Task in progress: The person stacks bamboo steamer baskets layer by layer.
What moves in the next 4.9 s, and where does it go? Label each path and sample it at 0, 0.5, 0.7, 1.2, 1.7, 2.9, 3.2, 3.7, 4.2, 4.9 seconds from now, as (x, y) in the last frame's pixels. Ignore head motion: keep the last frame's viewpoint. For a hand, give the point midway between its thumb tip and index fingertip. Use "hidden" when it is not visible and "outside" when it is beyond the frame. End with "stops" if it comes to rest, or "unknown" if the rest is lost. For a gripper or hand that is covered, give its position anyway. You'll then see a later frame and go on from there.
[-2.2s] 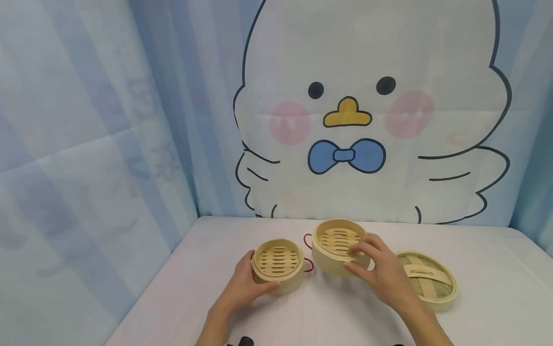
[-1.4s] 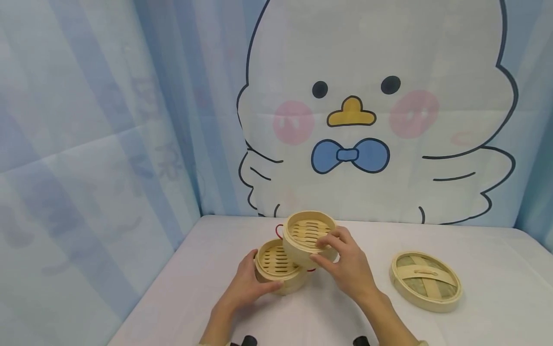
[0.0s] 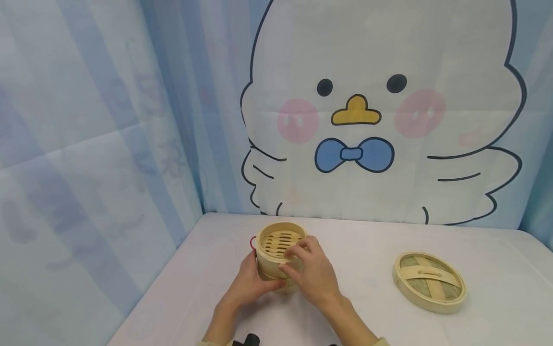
left hand: (276, 260) (275, 261) (274, 261) (272, 258) (267, 250) (275, 245) stops
right hand: (284, 261) (284, 261) (284, 261) (285, 255) (306, 247) (400, 251) (410, 259) (419, 269) (421, 271) (419, 274)

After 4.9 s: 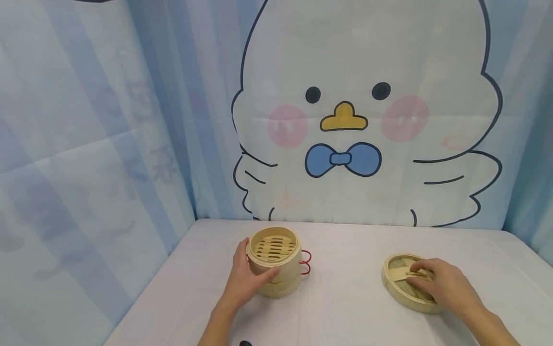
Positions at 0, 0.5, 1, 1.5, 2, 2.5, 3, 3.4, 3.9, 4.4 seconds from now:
round woven bamboo steamer lid: (417, 283) (409, 274) (397, 268) (381, 259) (360, 252) (335, 242) (302, 234) (285, 235) (274, 238) (271, 240)
right hand: (407, 275) (403, 268) (393, 260) (381, 253) (361, 246) (338, 237) (304, 230) (285, 230) (272, 232) (269, 233)

